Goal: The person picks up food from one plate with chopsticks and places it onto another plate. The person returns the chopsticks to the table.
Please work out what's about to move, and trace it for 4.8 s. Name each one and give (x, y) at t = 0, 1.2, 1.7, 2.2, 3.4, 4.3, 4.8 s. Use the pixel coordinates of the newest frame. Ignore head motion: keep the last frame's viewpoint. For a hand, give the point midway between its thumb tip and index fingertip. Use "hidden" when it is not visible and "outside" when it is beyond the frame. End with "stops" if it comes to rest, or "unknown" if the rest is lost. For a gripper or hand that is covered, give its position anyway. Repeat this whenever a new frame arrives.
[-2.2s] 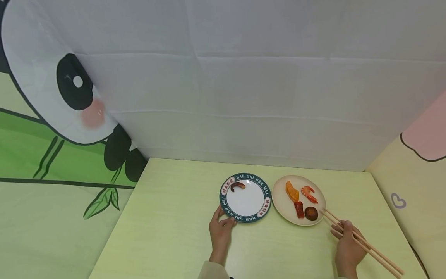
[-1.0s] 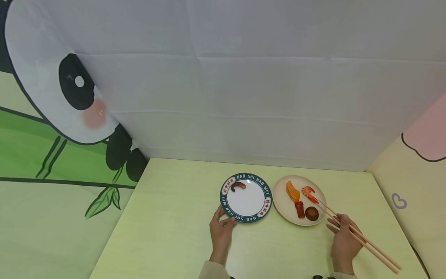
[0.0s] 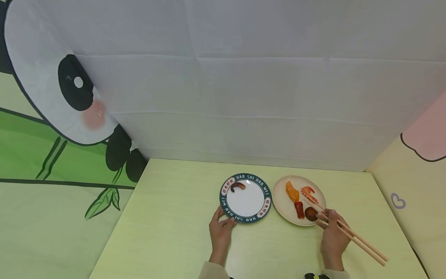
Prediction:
pair of wooden chopsticks: (346, 229) (328, 224) (322, 221) (314, 220) (304, 216) (298, 211) (293, 208)
right hand: (322, 206) (304, 203) (297, 202) (292, 201) (282, 198) (275, 194) (270, 192)

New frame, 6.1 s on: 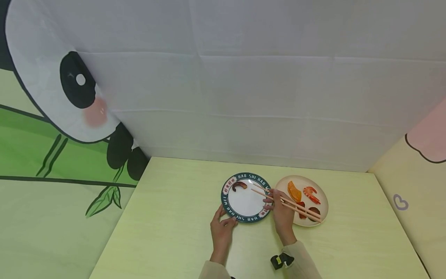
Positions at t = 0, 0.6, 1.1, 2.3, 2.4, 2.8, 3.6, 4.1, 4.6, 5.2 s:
pair of wooden chopsticks: (286, 203) (282, 201) (280, 200) (275, 197) (275, 197) (273, 197) (272, 195) (270, 195) (268, 195) (266, 195)
right hand: (265, 189) (262, 187) (259, 187) (254, 186) (254, 186) (252, 185) (250, 185) (249, 184) stops

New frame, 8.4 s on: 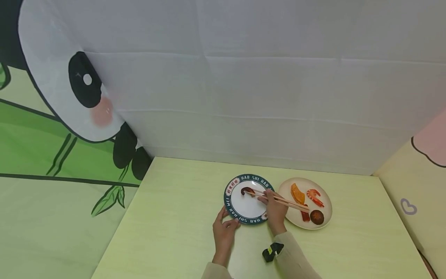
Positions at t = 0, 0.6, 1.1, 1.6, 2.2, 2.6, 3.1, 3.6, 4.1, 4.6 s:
pair of wooden chopsticks: (278, 200) (284, 203) (287, 205) (291, 206) (295, 207) (298, 209) (301, 211) (304, 212) (308, 215) (313, 216)
brown curled octopus tentacle: (247, 189) (250, 189) (253, 189) (256, 188) (259, 189) (261, 189) (265, 189) (267, 190) (271, 191) (276, 191)
right hand: (261, 189) (265, 191) (269, 191) (272, 191) (276, 193) (279, 193) (282, 193) (284, 195) (288, 197) (294, 198)

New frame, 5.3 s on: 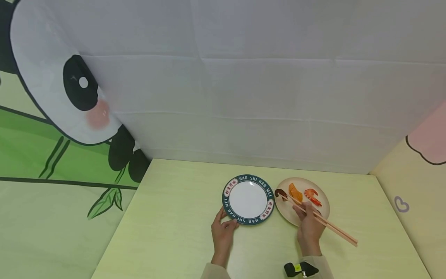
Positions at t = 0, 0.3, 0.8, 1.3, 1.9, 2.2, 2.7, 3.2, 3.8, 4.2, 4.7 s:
pair of wooden chopsticks: (321, 219) (323, 221) (326, 223) (329, 226) (330, 228) (330, 230) (331, 232) stops
brown curled octopus tentacle: (281, 191) (283, 193) (286, 194) (288, 196) (290, 198) (290, 200) (290, 202) stops
right hand: (299, 199) (301, 200) (304, 202) (307, 204) (308, 207) (309, 208) (309, 209) stops

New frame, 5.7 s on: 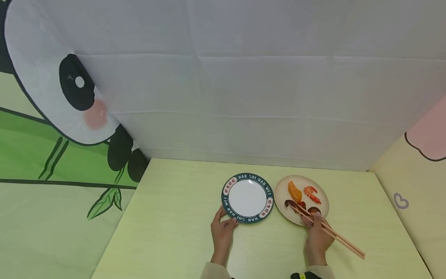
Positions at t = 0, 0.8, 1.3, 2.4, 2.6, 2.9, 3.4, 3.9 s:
pair of wooden chopsticks: (328, 230) (327, 231) (330, 233) (333, 235) (332, 235) (327, 234) (323, 235) (317, 238)
right hand: (308, 209) (307, 210) (309, 211) (311, 212) (309, 212) (302, 211) (296, 214) (290, 215)

